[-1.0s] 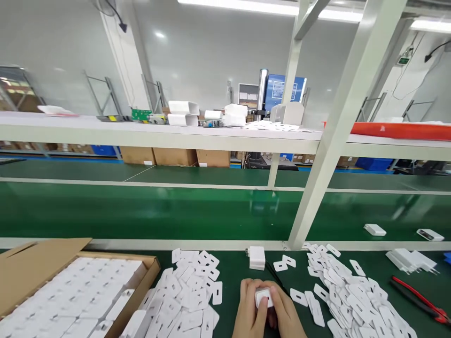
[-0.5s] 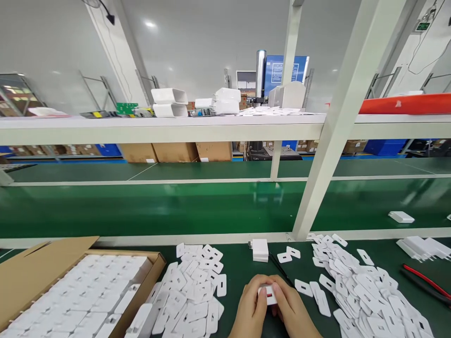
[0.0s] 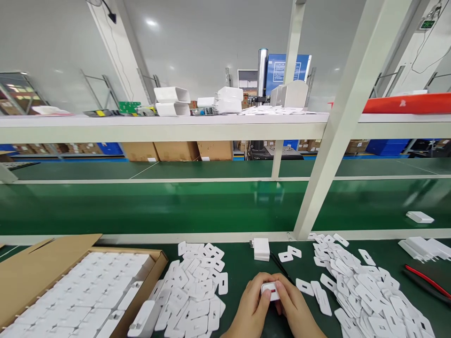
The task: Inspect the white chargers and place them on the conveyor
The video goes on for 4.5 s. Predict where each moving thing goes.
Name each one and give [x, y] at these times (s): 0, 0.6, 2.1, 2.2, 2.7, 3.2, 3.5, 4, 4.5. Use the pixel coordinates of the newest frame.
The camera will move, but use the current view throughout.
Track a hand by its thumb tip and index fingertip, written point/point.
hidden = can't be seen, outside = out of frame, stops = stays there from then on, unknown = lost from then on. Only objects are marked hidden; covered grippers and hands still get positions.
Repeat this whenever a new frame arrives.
right hand: [272, 279]/[265, 293] [272, 277]/[263, 289] [273, 279]/[265, 282] [271, 281]/[264, 283] [271, 282]/[265, 280] [273, 280]/[267, 283] [275, 276]/[268, 284] [270, 286]/[266, 279] [276, 287]/[266, 276]

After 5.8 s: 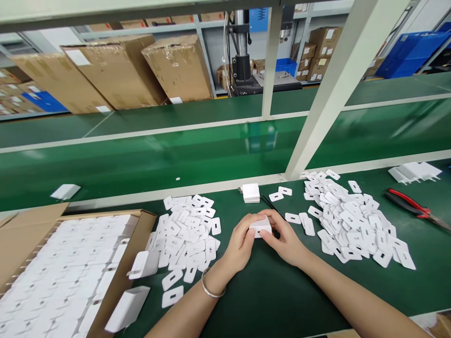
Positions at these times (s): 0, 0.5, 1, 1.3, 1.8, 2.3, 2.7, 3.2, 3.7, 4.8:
white charger: [261, 227] [263, 230] [263, 225] [255, 219] [120, 208] [128, 220] hidden hidden hidden hidden
flat cardboard box of white chargers: [69, 270] [69, 270] [69, 270] [69, 270] [69, 270] [69, 270] [69, 270] [69, 270] [72, 302] [31, 296]
left hand: [254, 228]/[265, 219] [260, 232]/[269, 223] [260, 227]/[265, 212] [254, 211]/[253, 201] [126, 206]/[119, 197] [133, 220]/[123, 216] outside/[84, 335] outside outside outside
right hand: [260, 229]/[257, 219] [264, 226]/[259, 222] [266, 220]/[261, 213] [257, 227]/[262, 203] [257, 227]/[256, 212] [260, 227]/[256, 216] [257, 231]/[254, 225] [255, 227]/[254, 223] [195, 233]/[194, 222] [119, 236]/[121, 218]

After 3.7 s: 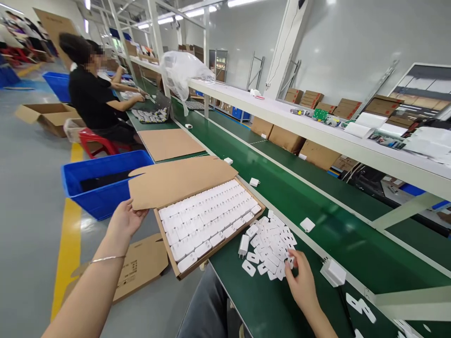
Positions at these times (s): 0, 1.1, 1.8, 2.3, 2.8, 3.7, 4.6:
flat cardboard box of white chargers: [206, 218] [205, 201] [209, 200] [207, 199] [208, 199] stops
left hand: [135, 199]/[141, 196] [162, 175]/[153, 172] [156, 177]/[154, 179] [162, 181]/[160, 192] [161, 183]/[160, 193] [163, 184]/[165, 185] [160, 187]/[162, 187]
right hand: [287, 259]/[286, 251] [245, 213]/[250, 206] [251, 168]/[257, 165] [247, 170]/[251, 168] [248, 172]/[250, 171] [247, 178]/[246, 179] [239, 183]/[241, 186]

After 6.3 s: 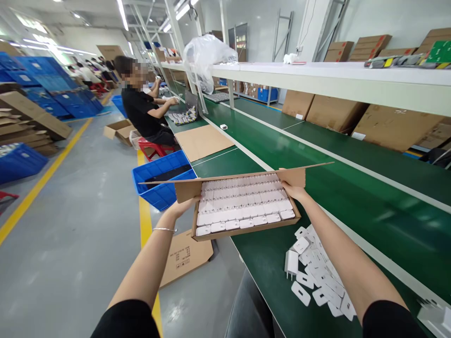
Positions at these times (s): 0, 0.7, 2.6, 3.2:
flat cardboard box of white chargers: [244, 203] [241, 205] [237, 214] [239, 214]
right hand: [280, 179]/[280, 168] [313, 184]/[297, 176] [276, 196]/[288, 187] [274, 202]/[287, 189]

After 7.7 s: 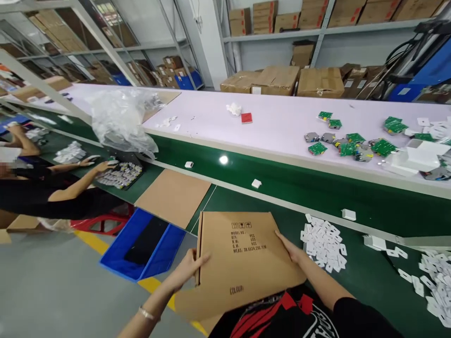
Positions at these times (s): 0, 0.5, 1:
left hand: [209, 253]/[205, 253] [210, 267]/[212, 270] [204, 256]/[215, 268]

